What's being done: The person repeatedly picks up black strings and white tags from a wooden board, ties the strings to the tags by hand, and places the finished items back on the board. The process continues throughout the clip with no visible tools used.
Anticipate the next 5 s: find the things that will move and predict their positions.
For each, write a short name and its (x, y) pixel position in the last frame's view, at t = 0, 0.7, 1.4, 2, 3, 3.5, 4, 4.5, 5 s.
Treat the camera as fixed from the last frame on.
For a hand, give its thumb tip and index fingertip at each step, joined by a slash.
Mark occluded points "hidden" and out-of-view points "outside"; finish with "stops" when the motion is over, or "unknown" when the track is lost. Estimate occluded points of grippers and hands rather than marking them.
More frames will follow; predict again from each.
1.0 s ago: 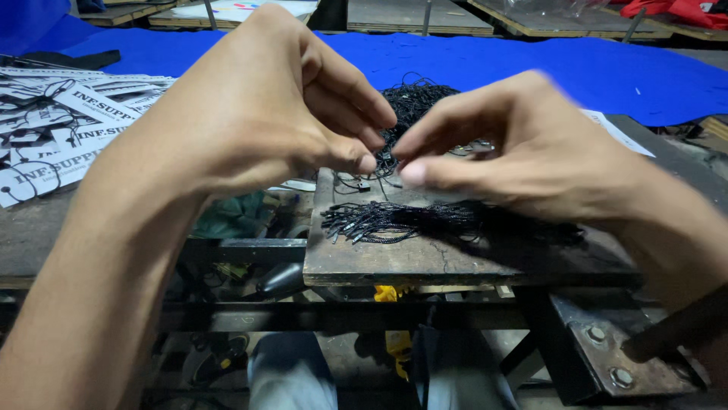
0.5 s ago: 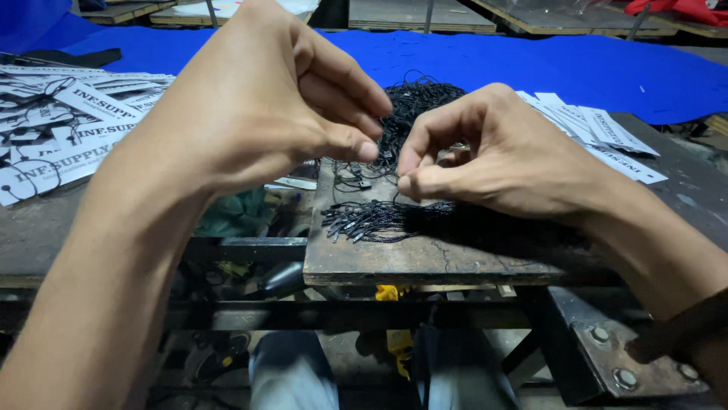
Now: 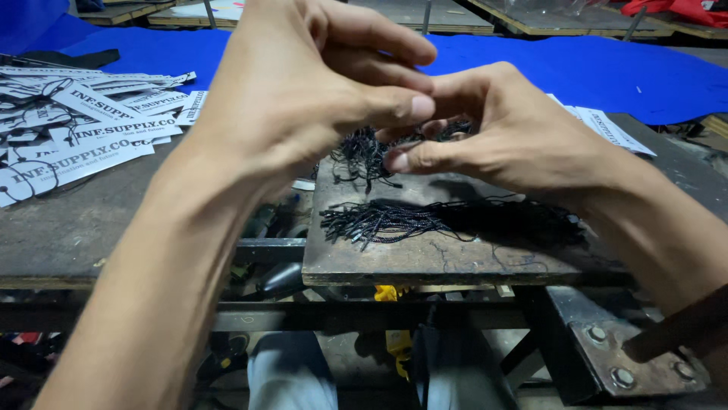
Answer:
thin black tag string: (398, 142) (428, 70) (438, 129) (421, 184) (483, 121) hidden hidden hidden (468, 114)
thin black tag string: hidden hidden (377, 180) (390, 169) (454, 97) (462, 108) (453, 115) (448, 147) (446, 114)
left hand: (441, 117)/(434, 60) (405, 74)/(394, 34) (372, 177)/(372, 186) (393, 160)/(376, 157) (468, 74)/(460, 62) (468, 91)/(471, 90) (463, 99)/outside (451, 126)/(443, 48) (467, 155)/(453, 64)
right hand: (392, 169)/(379, 141) (455, 65)/(456, 83) (454, 120)/(460, 122) (402, 178)/(415, 181) (481, 95)/(460, 97) (464, 89)/(455, 98) (461, 101)/(455, 103) (464, 126)/(450, 131) (479, 98)/(472, 103)

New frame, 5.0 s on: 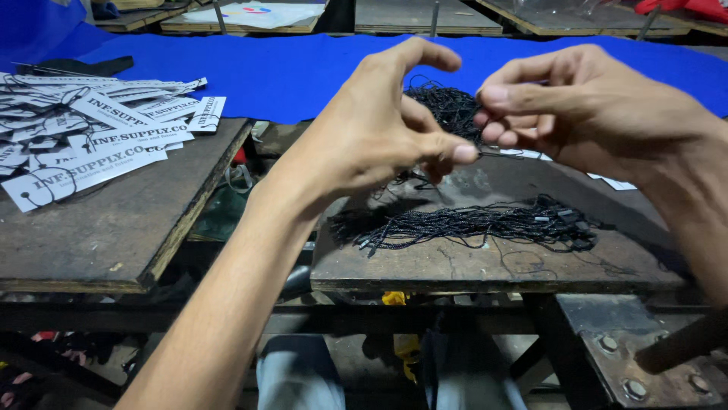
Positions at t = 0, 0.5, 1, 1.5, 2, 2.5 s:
thin black tag string: (478, 120) (533, 84) (553, 93) (548, 121) (526, 141) (507, 150)
thin black tag string: (455, 120) (522, 67) (536, 73) (539, 102) (527, 121) (501, 133)
tangled pile of black strings: (441, 120) (441, 120) (441, 120) (441, 120) (465, 129) (393, 128)
left hand: (476, 162)/(462, 71) (387, 152)/(403, 140) (398, 122)/(401, 120) (378, 142)/(392, 152) (476, 90)/(479, 101) (532, 141)/(516, 129)
right hand: (489, 103)/(481, 109) (579, 31)/(579, 44) (600, 50)/(597, 58) (587, 77)/(579, 86) (550, 103)/(544, 106) (512, 101)/(510, 109)

